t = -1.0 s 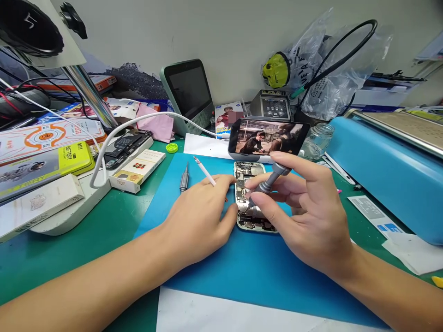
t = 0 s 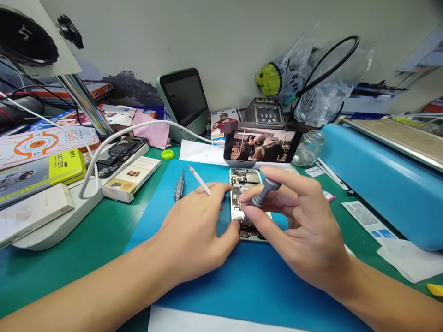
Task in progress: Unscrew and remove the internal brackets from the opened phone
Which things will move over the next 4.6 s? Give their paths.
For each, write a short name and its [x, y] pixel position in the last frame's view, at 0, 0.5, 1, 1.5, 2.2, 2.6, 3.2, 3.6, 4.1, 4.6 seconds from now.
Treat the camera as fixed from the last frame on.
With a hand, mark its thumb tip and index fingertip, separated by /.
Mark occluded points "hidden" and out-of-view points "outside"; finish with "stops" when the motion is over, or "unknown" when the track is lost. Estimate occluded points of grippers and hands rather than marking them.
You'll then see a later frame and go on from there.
dark gray precision screwdriver: [259, 198] [260, 197] [261, 197] [264, 195] [263, 207] [263, 207] [291, 221] [275, 238] [272, 237] [277, 191]
white cigarette: [199, 180] [201, 182] [201, 182] [204, 182] [207, 185] [208, 184] [210, 185] [211, 184] [211, 184] [198, 177]
left hand: [235, 215]/[236, 194] [235, 217]/[238, 193] [238, 221]/[238, 195] [239, 215]/[248, 203] [235, 219]/[243, 217] [236, 220]/[244, 217] [239, 219]/[251, 207] [239, 220]/[252, 207] [236, 220]/[252, 207] [227, 207]/[241, 198]
right hand: [249, 208]/[259, 169] [252, 207]/[260, 169] [252, 207]/[263, 170] [255, 203]/[267, 167] [253, 215]/[265, 184] [253, 215]/[267, 184] [276, 222]/[278, 210] [272, 239]/[257, 241] [270, 240]/[253, 244] [267, 199]/[286, 164]

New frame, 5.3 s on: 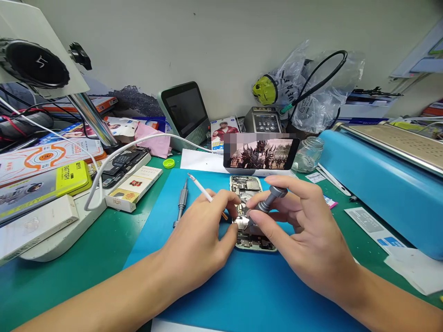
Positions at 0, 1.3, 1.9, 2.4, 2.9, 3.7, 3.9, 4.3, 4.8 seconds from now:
left hand: [231, 223]/[242, 210] [236, 229]/[252, 222] [237, 228]/[254, 216] [237, 227]/[253, 215] [237, 220]/[250, 215] [234, 225]/[245, 217] [234, 228]/[244, 219] [232, 226]/[244, 222] [229, 229]/[243, 213]
right hand: [256, 213]/[264, 181] [258, 213]/[269, 180] [259, 218]/[271, 183] [262, 218]/[277, 183] [258, 215]/[268, 182] [254, 213]/[263, 183] [255, 213]/[263, 182] [256, 213]/[266, 182] [257, 210]/[268, 181]

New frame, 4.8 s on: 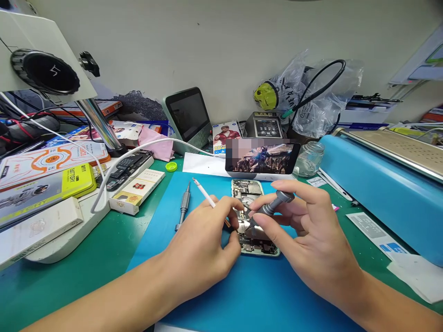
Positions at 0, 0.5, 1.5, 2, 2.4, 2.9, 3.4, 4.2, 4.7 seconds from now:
dark gray precision screwdriver: [268, 208] [266, 210] [269, 208] [269, 209] [271, 209] [271, 205] [268, 205] [274, 205] [278, 203]
white cigarette: [205, 194] [209, 195] [210, 197] [208, 195] [210, 196] [197, 189] [202, 191] [210, 193] [209, 193]
left hand: [231, 233]/[246, 217] [235, 235]/[250, 220] [237, 229]/[250, 221] [237, 232]/[250, 216] [238, 232]/[253, 219] [224, 218]/[234, 208] [223, 223]/[233, 215] [240, 229]/[248, 219] [239, 229]/[248, 217]
right hand: [260, 215]/[270, 186] [258, 216]/[267, 187] [262, 213]/[273, 184] [261, 213]/[275, 185] [261, 214]/[277, 186] [262, 209]/[274, 182] [259, 209]/[269, 183] [262, 212]/[279, 184] [265, 211]/[284, 183]

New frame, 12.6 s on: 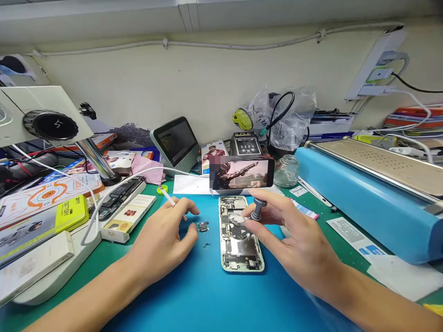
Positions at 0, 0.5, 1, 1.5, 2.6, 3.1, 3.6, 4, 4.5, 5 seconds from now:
dark gray precision screwdriver: [256, 213] [250, 213] [244, 216] [244, 214] [245, 214] [242, 218] [234, 226] [238, 230] [248, 233] [274, 217]
white cigarette: [167, 196] [172, 201] [177, 201] [177, 200] [179, 198] [177, 198] [176, 198] [162, 195] [149, 195] [164, 198]
left hand: [192, 222]/[196, 217] [197, 226]/[200, 219] [197, 225]/[201, 223] [195, 228]/[201, 225] [200, 227]/[202, 226] [199, 224]/[202, 223] [197, 223]/[200, 222] [190, 216]/[192, 216] [181, 215]/[180, 215] [189, 223]/[188, 227]
right hand: [249, 219]/[246, 190] [252, 211]/[255, 182] [246, 216]/[247, 189] [247, 216]/[249, 184] [245, 218]/[251, 185] [246, 217]/[249, 186] [240, 228]/[240, 196] [245, 228]/[239, 221] [249, 225]/[238, 221] [274, 208]/[266, 214]

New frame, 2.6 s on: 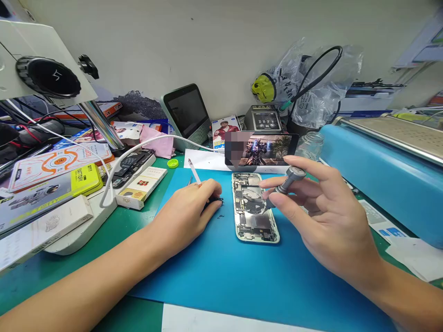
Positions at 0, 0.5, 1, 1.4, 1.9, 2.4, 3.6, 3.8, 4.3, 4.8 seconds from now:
dark gray precision screwdriver: [284, 185] [282, 188] [273, 197] [280, 200] [292, 204] [303, 193] [322, 214] stops
slim gray screwdriver: hidden hidden hidden hidden hidden hidden hidden hidden [231, 207] [257, 230]
white cigarette: [194, 172] [192, 171] [191, 171] [179, 166] [166, 164] [181, 168] [174, 176] [174, 175] [187, 186] [202, 200]
left hand: [216, 201]/[218, 200] [215, 197]/[218, 197] [213, 197]/[216, 195] [208, 189]/[210, 189] [200, 187]/[199, 187] [207, 195]/[206, 199] [188, 196]/[185, 199] [184, 195]/[185, 199] [225, 212]/[224, 218] [242, 236]/[243, 244]
right hand: [270, 193]/[281, 158] [272, 192]/[280, 158] [265, 202]/[270, 169] [270, 203]/[268, 195] [275, 200]/[268, 194] [298, 186]/[286, 192] [303, 183]/[294, 188] [299, 181]/[289, 184] [278, 209]/[263, 200] [259, 233]/[241, 218]

